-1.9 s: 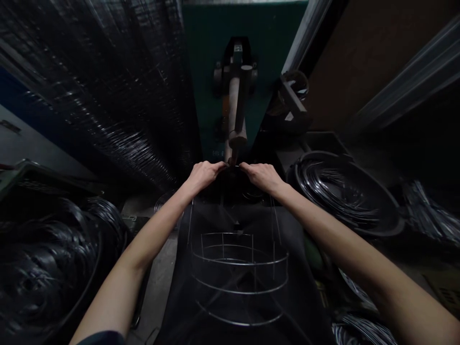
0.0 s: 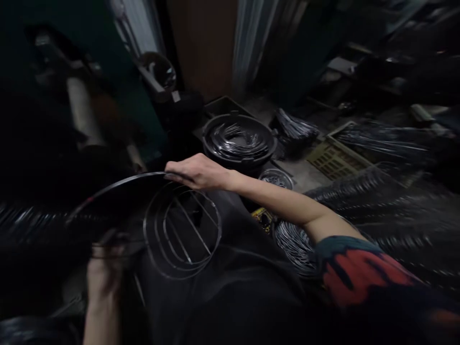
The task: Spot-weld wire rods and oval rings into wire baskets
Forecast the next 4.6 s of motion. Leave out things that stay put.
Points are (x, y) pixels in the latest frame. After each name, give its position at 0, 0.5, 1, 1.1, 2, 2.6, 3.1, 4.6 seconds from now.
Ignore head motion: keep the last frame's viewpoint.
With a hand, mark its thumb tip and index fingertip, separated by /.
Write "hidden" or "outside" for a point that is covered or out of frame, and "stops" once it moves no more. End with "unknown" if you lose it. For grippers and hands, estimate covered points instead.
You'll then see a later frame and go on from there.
oval wire basket with handle: (180, 230) (164, 233) (153, 216) (146, 218) (123, 219) (119, 221) (116, 224) (173, 213)
short wire rod: hidden hidden hidden hidden (151, 183) (141, 181) (138, 182) hidden
left hand: (104, 236)/(122, 229) (133, 240)/(137, 242) (118, 219)/(125, 220) (117, 220)/(121, 220) (110, 221)/(102, 224) (100, 218)/(97, 222) (92, 218)/(89, 223) (151, 223)/(161, 222)
right hand: (167, 181)/(167, 183) (244, 178)/(241, 174) unknown

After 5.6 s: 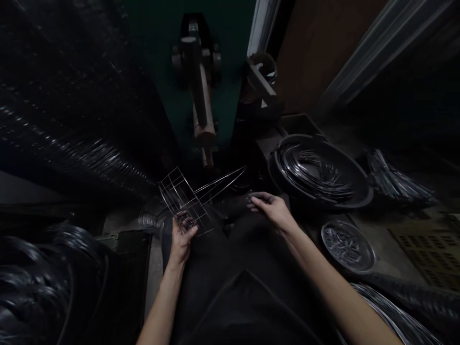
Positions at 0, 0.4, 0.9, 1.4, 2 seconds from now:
short wire rod: (250, 195) (219, 178) (212, 173) (211, 171) (210, 169)
left hand: (197, 226)/(184, 214) (191, 225)/(179, 213) (189, 222)/(177, 210) (186, 220)/(176, 209) (185, 217)/(175, 207)
right hand: (249, 197)/(251, 196) (218, 177)/(223, 182) (209, 174)/(218, 177) (210, 172)/(217, 175) (212, 171)/(214, 172)

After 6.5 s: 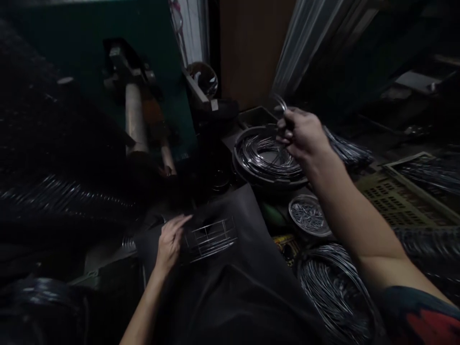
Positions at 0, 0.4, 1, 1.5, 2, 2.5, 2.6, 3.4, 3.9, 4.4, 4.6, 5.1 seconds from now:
oval wire basket: (210, 240) (206, 242) (206, 242) (201, 228) (191, 205) (186, 199) (186, 198) (186, 199) (178, 200) stops
pair of curved handle wires: (280, 110) (193, 188) (193, 203) (189, 195) (173, 174) (170, 179) (170, 178) (174, 178) (172, 169) (166, 175) stops
left hand: (186, 228)/(193, 220) (193, 216)/(201, 217) (189, 225)/(191, 226) (192, 241)/(167, 220) (179, 212)/(149, 192) (175, 205)/(142, 183) (175, 204)/(142, 181) (173, 203)/(136, 175) (167, 207)/(128, 183) (164, 207)/(125, 184) (163, 207)/(122, 183) (161, 205)/(120, 181)
right hand: (281, 116)/(276, 117) (195, 170)/(196, 172) (176, 212)/(186, 217) (178, 188)/(184, 192) (158, 167)/(169, 169) (156, 164)/(168, 164) (156, 164)/(168, 163) (157, 160)/(168, 162) (168, 164)/(170, 162) (156, 158)/(166, 160) (157, 158)/(167, 159) (156, 158)/(166, 156)

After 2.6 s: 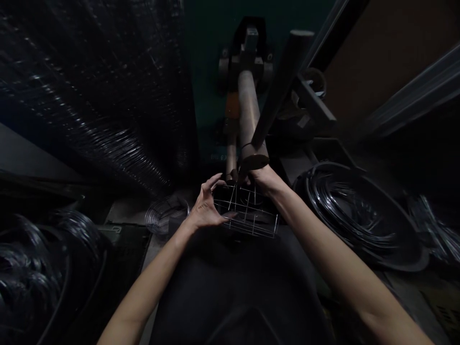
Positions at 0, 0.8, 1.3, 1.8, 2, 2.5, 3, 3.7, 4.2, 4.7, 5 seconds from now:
oval wire basket: (245, 211) (243, 211) (235, 208) (237, 208) (235, 207) (232, 203) (233, 209) (263, 310) (250, 273) (244, 269) (244, 265)
pair of curved handle wires: (242, 182) (243, 183) (249, 174) (239, 177) (235, 176) (230, 174) (239, 175) (253, 225) (256, 213) (261, 222) (263, 214)
left hand: (235, 214)/(217, 175) (236, 213)/(216, 166) (226, 213)/(205, 172) (224, 212)/(202, 171) (223, 212)/(200, 169) (221, 208)/(198, 166) (219, 216)/(207, 176) (215, 259)/(220, 244) (268, 233)/(264, 237) (266, 211)/(257, 211) (242, 236)/(241, 216)
right hand: (237, 161)/(244, 165) (236, 156)/(245, 162) (249, 168)/(249, 164) (240, 154)/(245, 160) (238, 154)/(244, 159) (235, 153)/(241, 154) (248, 149)/(250, 149) (300, 246)/(284, 236) (256, 187)/(250, 178) (255, 273)/(244, 254) (246, 242)/(245, 245)

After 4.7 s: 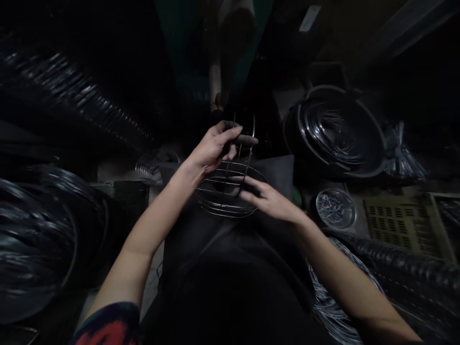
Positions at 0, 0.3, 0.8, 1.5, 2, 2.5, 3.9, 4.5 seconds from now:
oval wire basket: (230, 190) (229, 188) (234, 180) (231, 132) (228, 132) (221, 130) (240, 138) (252, 200)
pair of curved handle wires: (243, 139) (246, 133) (238, 125) (232, 93) (230, 98) (222, 96) (239, 115) (243, 111)
left hand: (249, 124)/(239, 130) (224, 153)/(223, 139) (224, 186)/(215, 162) (218, 142)/(199, 107) (218, 135)/(198, 93) (210, 134)/(180, 95) (221, 137)/(226, 143) (190, 118)/(187, 142)
right hand: (238, 185)/(229, 176) (230, 163)/(230, 169) (224, 147)/(230, 143) (216, 83)/(230, 84) (218, 82)/(229, 81) (217, 67)/(229, 73) (214, 158)/(209, 158) (299, 132)/(279, 126)

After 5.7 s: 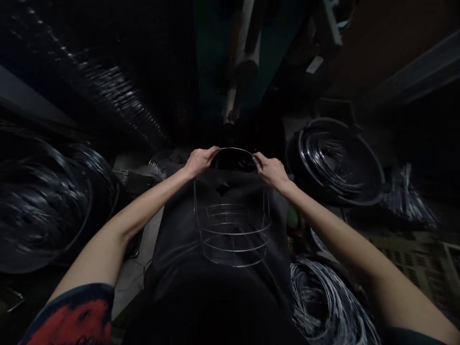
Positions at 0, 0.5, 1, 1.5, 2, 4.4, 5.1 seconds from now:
oval wire basket: (234, 235) (231, 236) (231, 228) (228, 227) (227, 225) (210, 152) (199, 143)
pair of curved handle wires: (234, 149) (231, 137) (233, 119) (233, 119) (234, 118) (247, 141) (237, 131)
left hand: (217, 153)/(219, 149) (219, 141)/(224, 137) (219, 122)/(222, 118) (220, 122)/(224, 118) (218, 121)/(217, 121) (204, 149)/(198, 146) (193, 146)/(188, 142)
right hand: (253, 157)/(252, 155) (253, 147)/(242, 135) (252, 129)/(244, 119) (250, 128)/(245, 120) (249, 124)/(248, 125) (331, 203)/(334, 212) (241, 131)/(241, 138)

